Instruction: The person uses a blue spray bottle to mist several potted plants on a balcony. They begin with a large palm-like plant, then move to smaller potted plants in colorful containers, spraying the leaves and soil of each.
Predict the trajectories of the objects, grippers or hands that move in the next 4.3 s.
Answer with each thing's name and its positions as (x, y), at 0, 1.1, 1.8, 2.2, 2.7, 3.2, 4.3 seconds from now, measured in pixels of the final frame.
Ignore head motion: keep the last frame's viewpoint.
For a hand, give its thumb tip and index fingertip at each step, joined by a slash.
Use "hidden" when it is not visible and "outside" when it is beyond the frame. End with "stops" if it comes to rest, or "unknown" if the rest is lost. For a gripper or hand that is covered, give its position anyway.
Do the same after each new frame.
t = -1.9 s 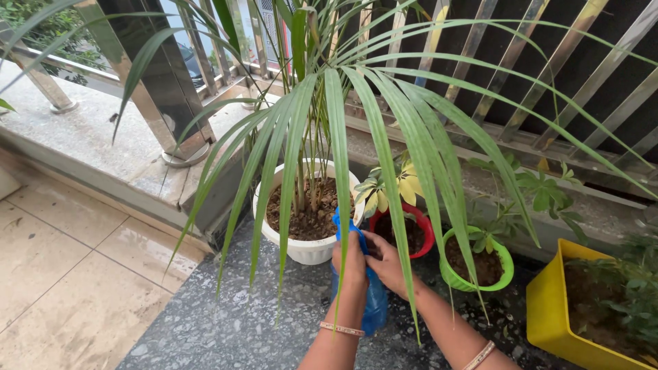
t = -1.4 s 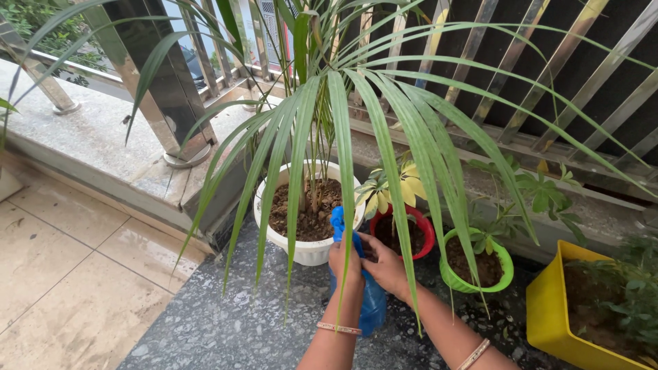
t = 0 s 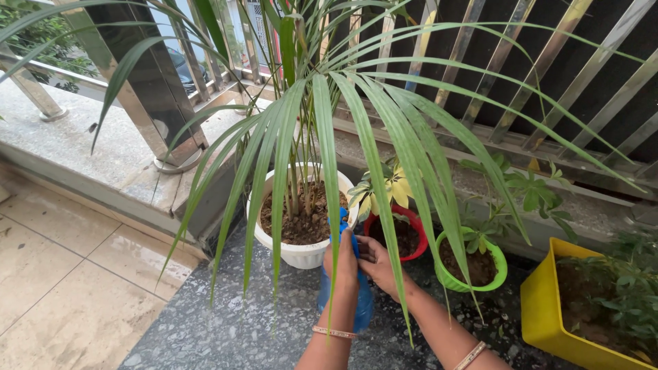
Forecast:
blue spray bottle: (350, 277) (349, 277) (348, 278) (347, 277) (341, 277) (344, 278) (335, 279)
left hand: (345, 233)/(350, 239) (345, 236)/(352, 244) (345, 236)/(351, 243) (343, 236)/(347, 241) (343, 236)/(344, 245) (341, 237)/(344, 243) (343, 237)/(337, 248)
right hand: (355, 258)/(353, 239) (353, 260)/(352, 238) (351, 263)/(351, 239) (349, 264)/(350, 240) (349, 266)/(350, 241) stops

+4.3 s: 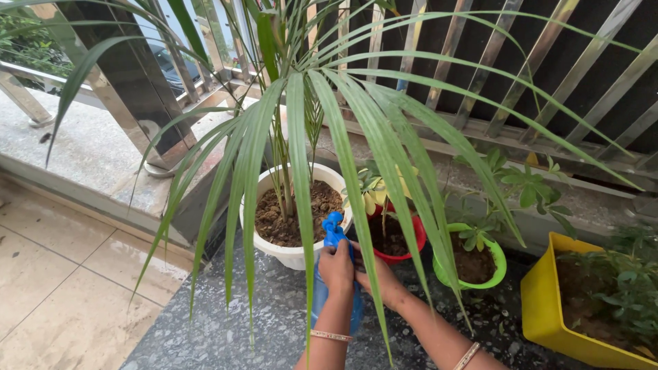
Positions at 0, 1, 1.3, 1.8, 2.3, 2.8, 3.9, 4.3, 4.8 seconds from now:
blue spray bottle: (335, 281) (393, 295) (396, 294) (395, 296) (395, 294) (395, 293) (392, 290) stops
left hand: (343, 237)/(338, 249) (391, 250)/(391, 256) (389, 252)/(391, 265) (396, 254)/(396, 258) (398, 253)/(401, 260) (395, 254)/(397, 260) (393, 254)/(392, 257) (394, 256)/(389, 256) (391, 251)/(392, 261)
right hand: (347, 271)/(346, 242) (395, 279)/(395, 257) (395, 285)/(398, 265) (397, 279)/(397, 264) stops

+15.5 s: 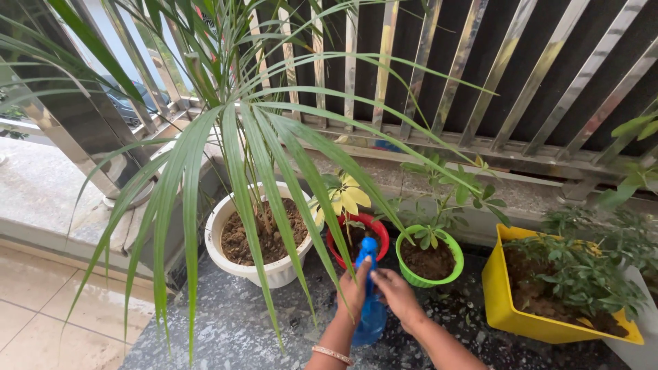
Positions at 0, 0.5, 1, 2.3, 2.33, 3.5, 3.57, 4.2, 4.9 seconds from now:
blue spray bottle: (368, 293) (397, 302) (419, 302) (424, 294) (424, 294) (415, 290) (408, 290) (327, 292) (362, 312)
left hand: (366, 261)/(367, 271) (406, 289)/(395, 279) (427, 324)/(413, 295) (427, 325)/(417, 295) (428, 325)/(418, 295) (429, 314)/(416, 288) (424, 312)/(411, 287) (357, 284)/(335, 270) (388, 318)/(370, 307)
right hand: (375, 274)/(371, 275) (405, 271)/(411, 263) (425, 260)/(421, 266) (433, 253)/(430, 257) (433, 253)/(431, 257) (420, 246)/(418, 252) (413, 247)/(413, 251) (318, 246)/(324, 242) (367, 252)/(368, 261)

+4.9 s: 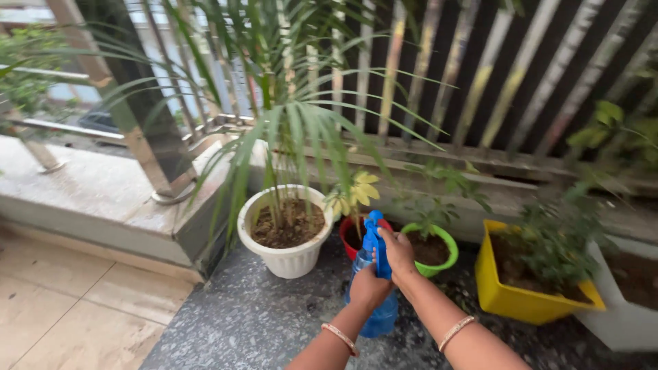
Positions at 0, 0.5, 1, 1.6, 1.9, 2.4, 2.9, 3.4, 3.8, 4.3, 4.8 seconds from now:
blue spray bottle: (375, 276) (475, 322) (513, 321) (547, 335) (545, 339) (546, 338) (550, 347) (551, 345) (549, 342) (544, 340) (541, 340)
left hand: (397, 279)/(382, 273) (488, 336)/(480, 319) (531, 341)/(525, 319) (567, 347)/(561, 331) (565, 352)/(560, 334) (564, 356)/(561, 339) (567, 362)/(565, 347) (564, 363)/(564, 346) (566, 361)/(568, 345) (559, 360)/(558, 342) (555, 359)/(555, 343)
right hand: (381, 228)/(381, 236) (491, 268)/(484, 281) (545, 282)/(546, 277) (556, 303)/(572, 299) (557, 303)/(574, 299) (557, 306)/(573, 304) (561, 313)/(580, 304) (564, 316)/(585, 307) (560, 314)/(580, 307) (553, 309)/(568, 308) (551, 310)/(568, 303)

